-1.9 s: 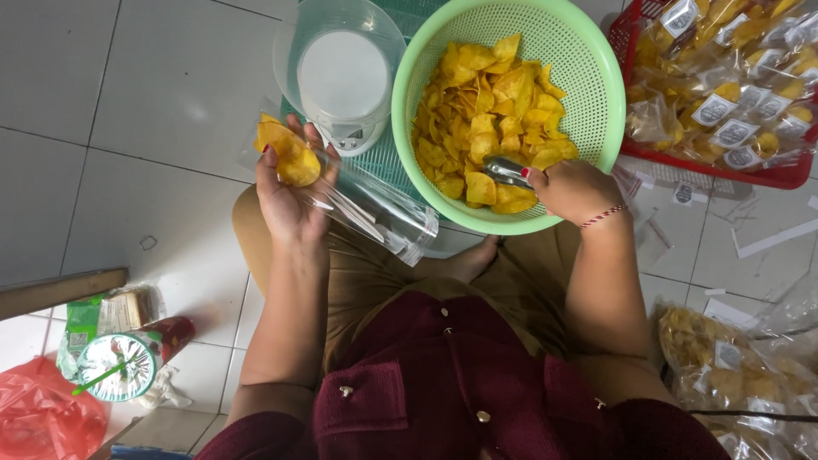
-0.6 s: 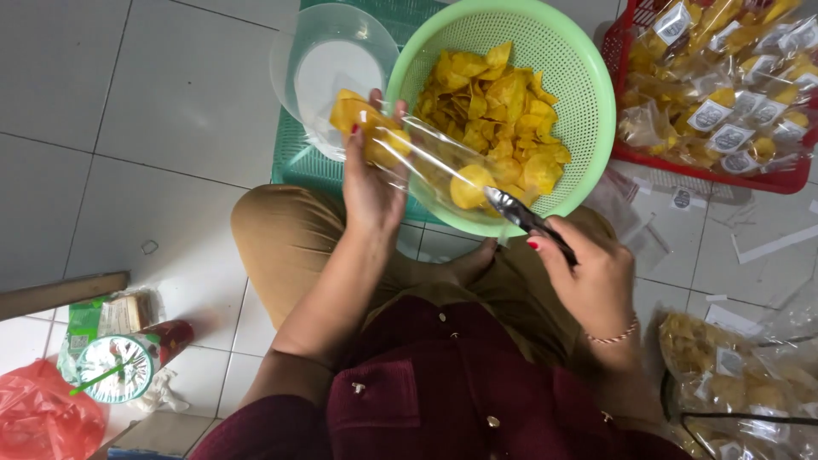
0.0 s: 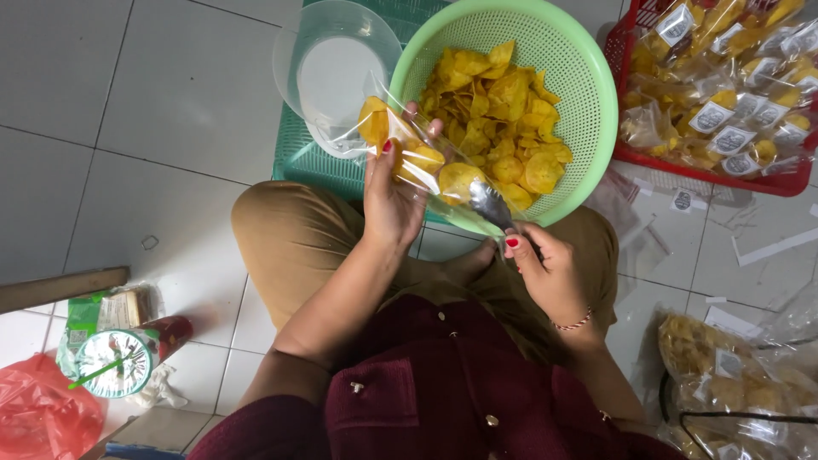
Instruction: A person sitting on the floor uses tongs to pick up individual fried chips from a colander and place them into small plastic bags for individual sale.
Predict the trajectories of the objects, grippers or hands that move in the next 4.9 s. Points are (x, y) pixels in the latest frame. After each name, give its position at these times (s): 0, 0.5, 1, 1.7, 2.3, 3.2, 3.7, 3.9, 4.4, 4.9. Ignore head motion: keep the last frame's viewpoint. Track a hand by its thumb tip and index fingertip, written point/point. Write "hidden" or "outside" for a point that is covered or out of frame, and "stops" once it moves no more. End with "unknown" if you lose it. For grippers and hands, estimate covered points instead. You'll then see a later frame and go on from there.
metal tongs: (501, 217) (483, 223) (477, 217) (537, 198) (514, 147) (544, 149) (516, 150) (524, 145) (542, 135) (534, 154)
clear plastic bag of chips: (415, 164) (414, 156) (414, 154) (348, 147) (336, 157) (345, 161) (346, 165) (335, 166) stops
round yellow chip: (460, 183) (433, 188) (427, 171) (334, 146) (317, 153) (323, 156) (325, 158) hidden hidden hidden
left hand: (386, 139)/(386, 110) (398, 152)/(416, 121) (407, 154)/(423, 127) (320, 137)/(328, 106) (303, 146)/(313, 117) (310, 147)/(323, 118) (313, 149)/(324, 121) (303, 150)/(314, 122) stops
right hand: (511, 237)/(501, 236) (486, 240)/(495, 219) (481, 233)/(492, 212) (546, 219)/(559, 202) (525, 176)/(535, 136) (557, 169)/(562, 170) (525, 166)/(535, 164) (538, 163)/(545, 160) (554, 156)/(561, 150) (550, 173)/(556, 165)

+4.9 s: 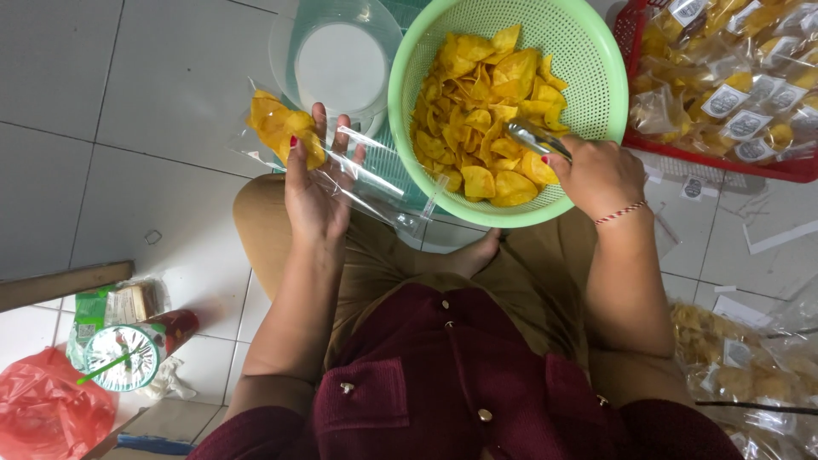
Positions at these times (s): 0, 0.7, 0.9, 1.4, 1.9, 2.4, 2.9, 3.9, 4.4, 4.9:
metal tongs: (539, 141) (517, 175) (524, 169) (554, 153) (576, 199) (520, 213) (510, 209) (487, 250) (475, 250) (483, 232)
clear plastic bag of chips: (332, 156) (337, 155) (335, 155) (331, 154) (359, 126) (424, 134) (421, 134) (442, 148) stops
large yellow chip: hidden hidden hidden (498, 125) (507, 167) (474, 182) (463, 176) (453, 153) stops
left hand: (296, 141)/(307, 112) (300, 138)/(312, 111) (299, 139)/(309, 111) (296, 136)/(308, 112) (321, 114)/(337, 80) (401, 121)/(412, 88) (416, 136)/(422, 102) (441, 153)/(441, 114) (438, 153)/(425, 115) (441, 158)/(441, 126)
right hand: (556, 160)/(562, 151) (526, 197)/(548, 180) (531, 193)/(554, 177) (571, 171)/(574, 163) (595, 228)/(579, 218) (536, 244)/(519, 228) (532, 236)/(516, 221) (504, 241)/(471, 253) (494, 243)/(462, 248) (493, 235)/(467, 238)

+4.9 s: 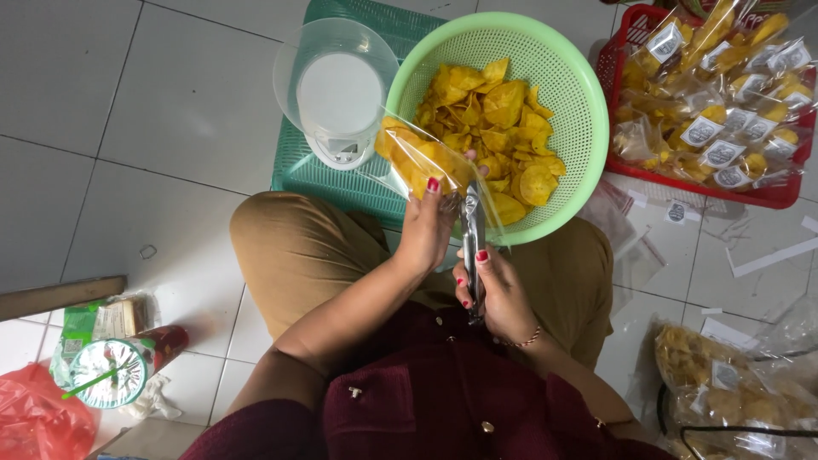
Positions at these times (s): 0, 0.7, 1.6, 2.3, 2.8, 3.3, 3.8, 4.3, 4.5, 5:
metal tongs: (474, 249) (475, 244) (554, 198) (427, 141) (508, 169) (517, 150) (514, 148) (522, 145) (516, 168) (426, 196)
clear plastic bag of chips: (435, 166) (430, 165) (417, 153) (340, 122) (328, 104) (328, 104) (328, 104) (336, 112) stops
large yellow chip: (442, 170) (430, 168) (421, 151) hidden hidden hidden hidden hidden hidden hidden
small yellow chip: hidden hidden hidden hidden hidden hidden hidden (474, 127) (466, 133) (385, 176)
left hand: (434, 178)/(435, 149) (450, 179)/(434, 160) (373, 128)/(398, 130) (319, 113)/(294, 78) (343, 185)/(336, 213) (435, 217)/(414, 137) (372, 196)/(360, 169) (369, 179)/(363, 177) (367, 179)/(361, 174) (367, 177)/(365, 171)
right hand: (484, 252)/(459, 255) (487, 250)/(465, 251) (502, 214)/(527, 181) (394, 181)/(401, 142) (455, 192)/(473, 156) (503, 176)/(537, 139) (527, 169)/(530, 140) (539, 163)/(540, 142) (513, 189)/(525, 166) (443, 218)/(445, 194)

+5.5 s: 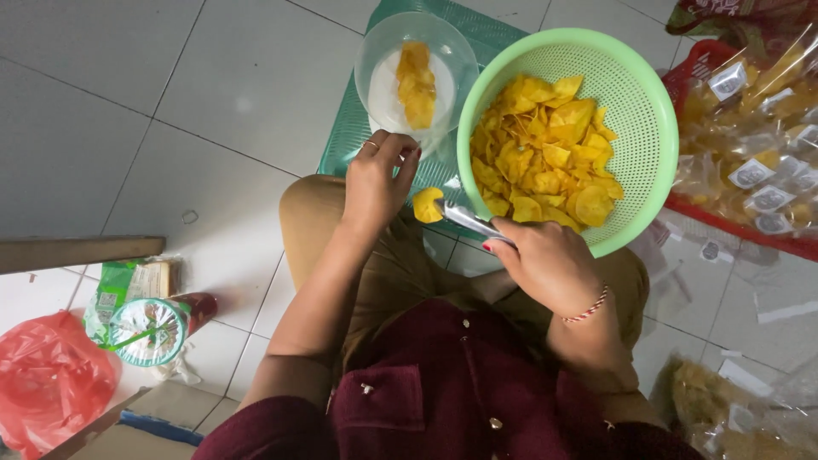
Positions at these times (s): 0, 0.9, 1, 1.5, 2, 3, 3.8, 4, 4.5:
metal tongs: (474, 224) (455, 171) (452, 169) (456, 189) (469, 205) (545, 237) (565, 182) (641, 134) outside
clear plastic bag of chips: (417, 100) (413, 108) (413, 106) (418, 104) (416, 100) (379, 85) (474, 190) (541, 155) (620, 11)
small yellow chip: (428, 204) (423, 139) (419, 136) (424, 139) (417, 131) (380, 117) hidden hidden hidden
left hand: (415, 151)/(414, 151) (439, 169)/(436, 172) (431, 168)/(431, 168) (417, 159)/(416, 157) (408, 157)/(405, 155) (372, 155)/(366, 105) (477, 174)/(478, 178) (518, 168)/(538, 130) (431, 211)/(454, 189)
right hand: (498, 244)/(493, 230) (465, 202)/(480, 188) (461, 199)/(476, 185) (470, 215)/(490, 191) (483, 235)/(499, 198) (553, 267)/(566, 220) (491, 221)/(528, 159) (564, 149)/(617, 114) outside

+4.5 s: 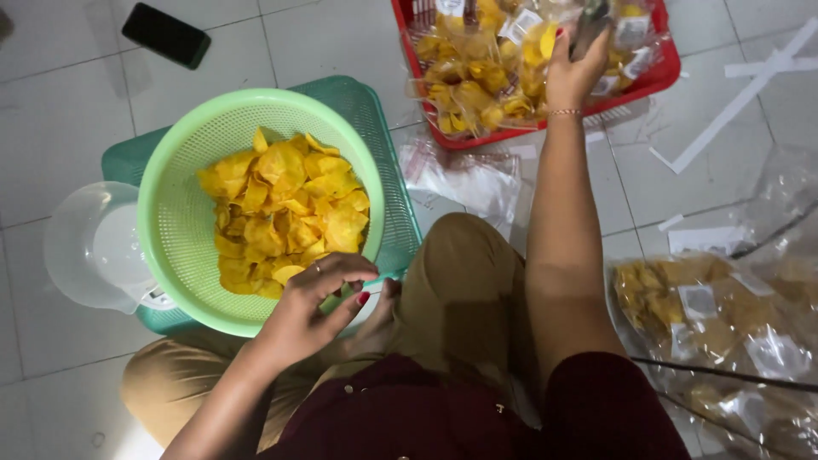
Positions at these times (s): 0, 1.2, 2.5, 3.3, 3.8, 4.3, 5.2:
metal tongs: (589, 28) (529, 161) (535, 318) (520, 316) (507, 325) (519, 310) (645, 288)
empty clear plastic bag: hidden hidden (421, 238) (454, 274) (458, 282) (458, 289) (495, 284)
left hand: (357, 303)/(376, 279) (391, 246)/(409, 238) (373, 222)/(378, 191) (445, 285)/(453, 285) (451, 283)/(441, 282) (446, 299)/(439, 289) (346, 338)/(393, 308)
right hand: (563, 36)/(605, 19) (546, 174)/(547, 174) (484, 301)/(492, 303) (472, 282)/(489, 276) (473, 284)/(485, 283) (482, 277)/(501, 269) (567, 268)/(586, 267)

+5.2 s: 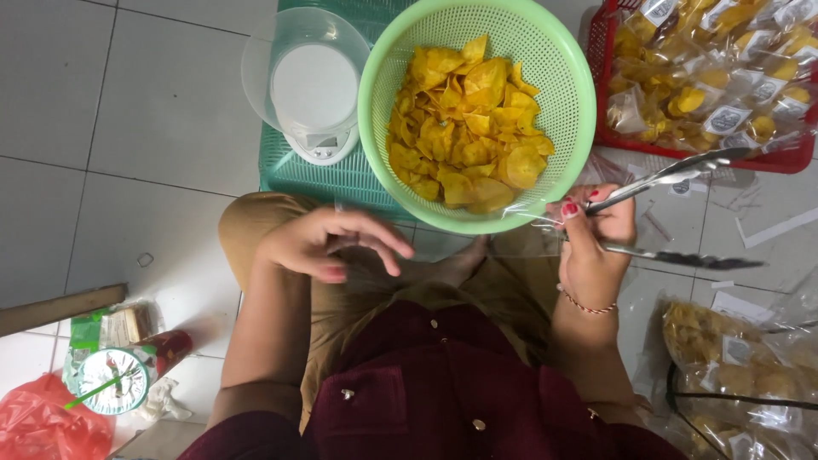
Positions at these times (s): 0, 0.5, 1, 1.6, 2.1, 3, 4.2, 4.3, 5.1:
metal tongs: (652, 217) (594, 221) (581, 242) (501, 292) (509, 286) (522, 274) (508, 257) (517, 280) (505, 236)
empty clear plastic bag: (498, 227) (504, 180) (454, 179) (440, 186) (451, 201) (439, 194) (458, 195) (462, 202) (430, 217)
left hand: (350, 282)/(396, 250) (469, 247)/(480, 253) (477, 229)/(461, 162) (463, 221)/(455, 188) (475, 275)/(477, 201) (470, 253)/(476, 192) (497, 303)/(492, 206) (474, 303)/(474, 193) (393, 199)/(402, 127)
right hand: (572, 204)/(591, 203) (520, 205)/(539, 202) (507, 221)/(525, 216) (459, 243)/(482, 237) (487, 228)/(495, 230) (475, 231)/(494, 221) (504, 207)/(513, 195) (496, 222)/(507, 210) (474, 230)/(487, 219)

